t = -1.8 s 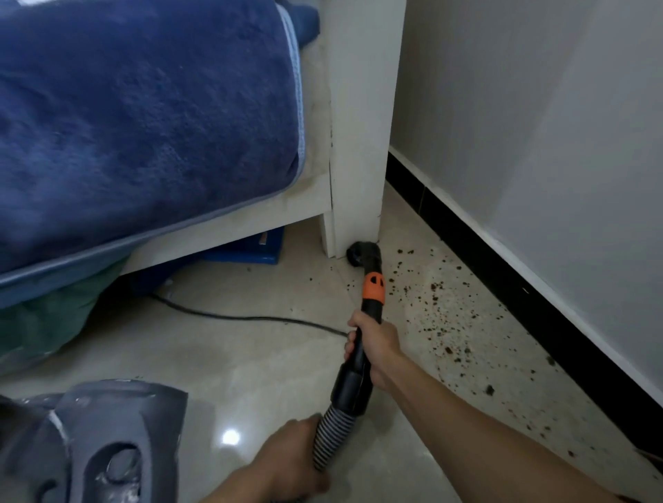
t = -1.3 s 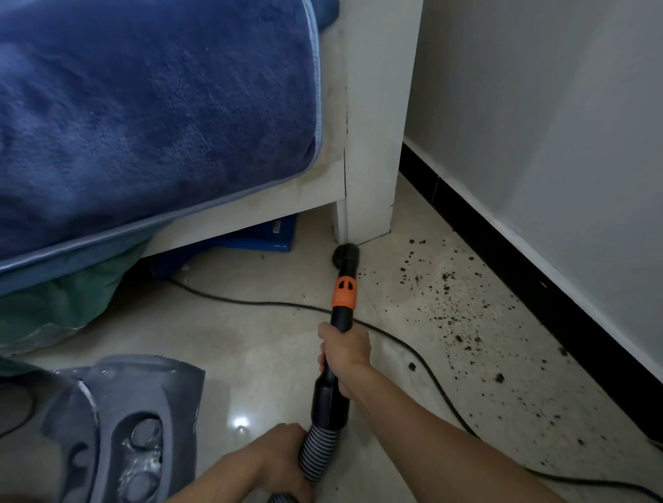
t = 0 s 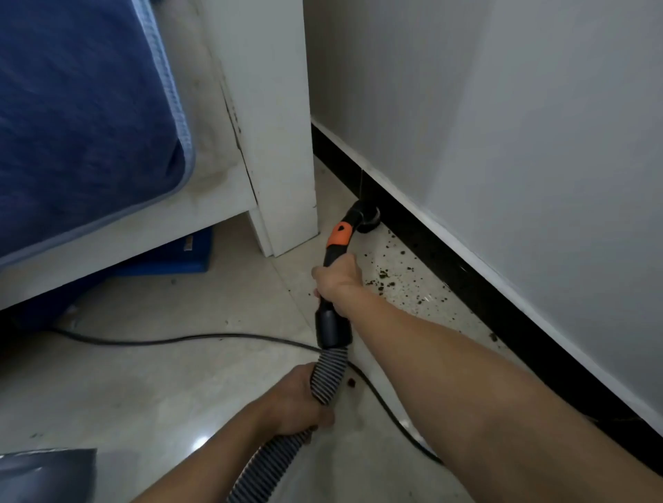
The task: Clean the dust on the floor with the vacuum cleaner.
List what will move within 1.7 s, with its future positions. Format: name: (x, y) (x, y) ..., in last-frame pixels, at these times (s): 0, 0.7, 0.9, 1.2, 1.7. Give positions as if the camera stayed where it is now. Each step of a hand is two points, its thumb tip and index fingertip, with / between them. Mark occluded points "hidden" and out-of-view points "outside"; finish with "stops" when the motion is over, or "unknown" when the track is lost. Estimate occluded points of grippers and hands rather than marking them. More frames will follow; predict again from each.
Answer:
black and orange vacuum wand with ribbed hose: (331, 316) (346, 373) (367, 401) (342, 362) (336, 424)
left hand: (331, 425)/(337, 396) outside/(286, 462) outside outside/(288, 478) outside
right hand: (314, 272)/(333, 263) (346, 334)/(352, 333) (360, 357)/(368, 357) (333, 325)/(340, 322) (322, 379)/(329, 376)

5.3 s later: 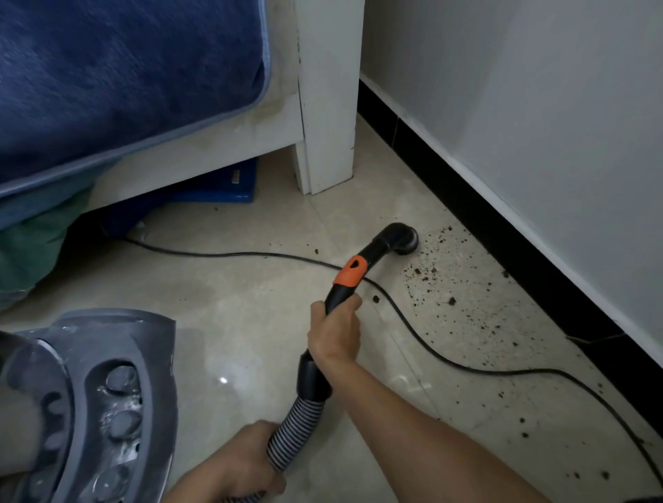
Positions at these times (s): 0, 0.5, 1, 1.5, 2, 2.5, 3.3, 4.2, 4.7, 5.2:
black and orange vacuum wand with ribbed hose: hidden (256, 327) (346, 310) (380, 265) (396, 260) (410, 286) (371, 262) (336, 300) (285, 373) (340, 366)

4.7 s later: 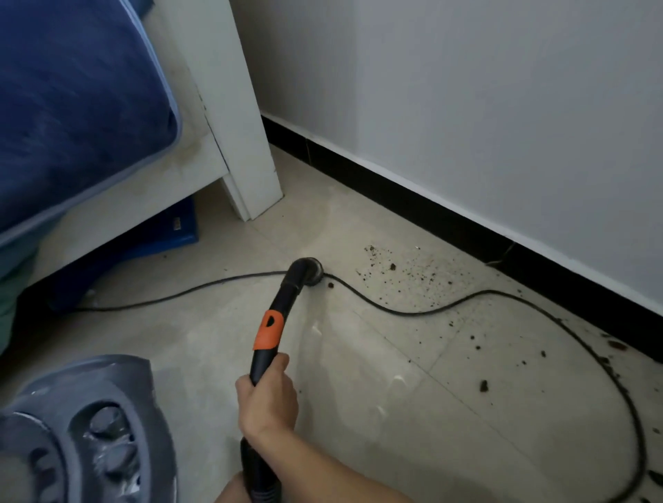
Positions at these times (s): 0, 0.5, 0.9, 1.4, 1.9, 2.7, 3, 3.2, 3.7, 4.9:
black and orange vacuum wand with ribbed hose: (262, 363) (307, 337) (324, 309) (348, 296) (368, 340) (433, 371) (418, 390) (429, 363) (416, 399) (419, 352)
right hand: (248, 375)/(267, 367) (284, 345)/(304, 341) (304, 313)/(321, 315) (324, 298)/(342, 300) (348, 341)/(363, 344) (442, 336)/(448, 341) (433, 358)/(438, 361) (446, 321)/(446, 330) (434, 351)/(433, 361) (438, 294)/(443, 302)

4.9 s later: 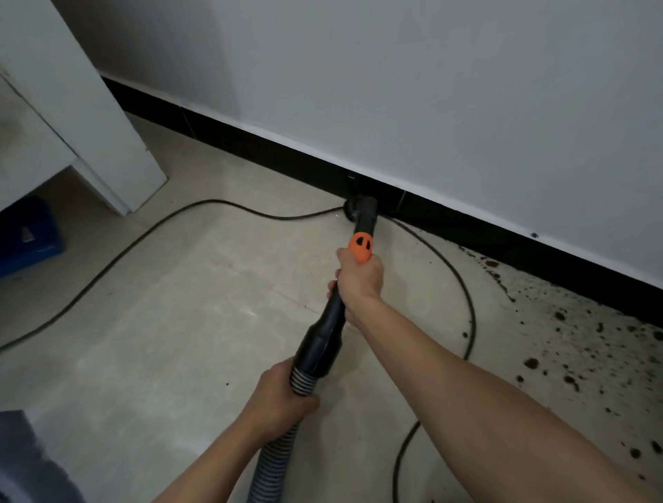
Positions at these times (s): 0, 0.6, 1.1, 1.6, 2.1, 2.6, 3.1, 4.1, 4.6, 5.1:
black and orange vacuum wand with ribbed hose: (334, 311) (338, 317) (294, 288) (347, 341) (315, 444) (272, 406) (248, 384) (276, 438) (405, 325) (362, 333)
left hand: (314, 402)/(313, 381) (309, 407)/(309, 386) (319, 370)/(315, 364) (292, 437)/(294, 430) outside outside outside outside (371, 408)/(363, 388) (372, 433)/(373, 428)
right hand: (343, 252)/(349, 258) (348, 262)/(358, 269) (280, 233)/(305, 217) (358, 300)/(389, 292) (343, 397)/(354, 395) (275, 349)/(288, 345) (247, 327)/(265, 321) (299, 367)/(317, 372) (422, 278)/(421, 284) (352, 267)/(370, 273)

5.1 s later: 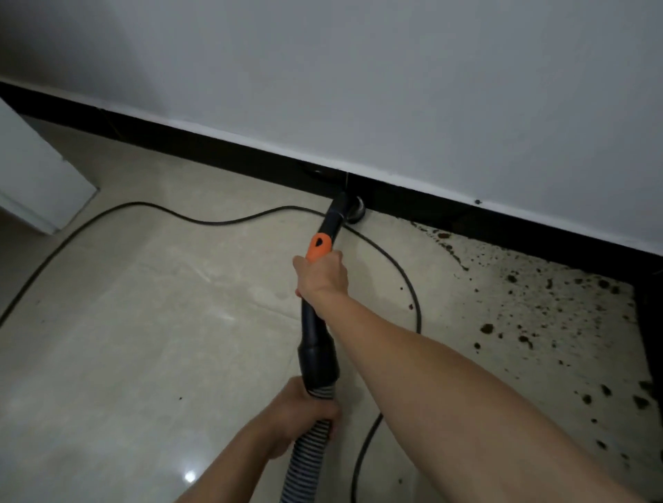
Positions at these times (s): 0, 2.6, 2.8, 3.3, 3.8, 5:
black and orange vacuum wand with ribbed hose: (314, 324) (262, 411) (280, 356) (340, 313) (386, 318) (331, 321)
left hand: (331, 423)/(331, 418) outside (258, 461)/(255, 448) (309, 398)/(306, 389) (339, 377)/(341, 350) (307, 392)/(305, 378)
right hand: (299, 256)/(321, 261) (279, 355)/(296, 351) (290, 298)/(302, 300) (351, 268)/(358, 268) (394, 283)/(400, 284) (345, 272)/(349, 275)

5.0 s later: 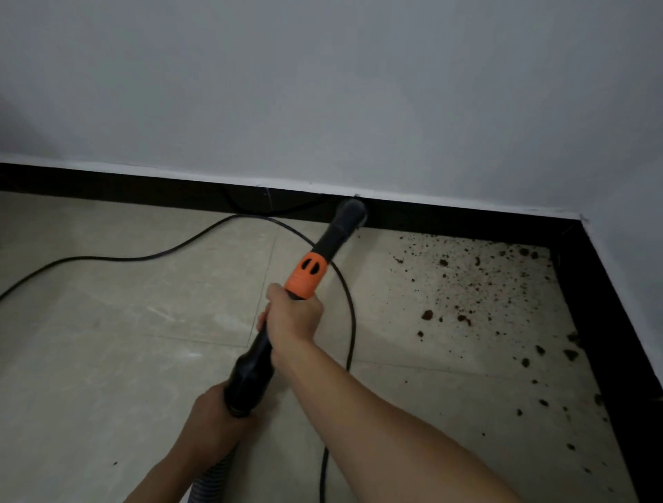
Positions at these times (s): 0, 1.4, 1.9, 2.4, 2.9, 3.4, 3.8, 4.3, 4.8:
black and orange vacuum wand with ribbed hose: (264, 344) (267, 367) (219, 415) (291, 417) (348, 413) (301, 409) (287, 385) (368, 347) (268, 410)
left hand: (251, 424)/(245, 410) (245, 485)/(247, 483) unknown
right hand: (268, 292)/(275, 294) (280, 313)/(294, 311) (202, 405)/(232, 393) (305, 358)/(327, 362) (369, 357)/(386, 359) (311, 351)/(332, 348) (291, 326)/(314, 323) (379, 299)/(395, 301) (273, 348)/(295, 345)

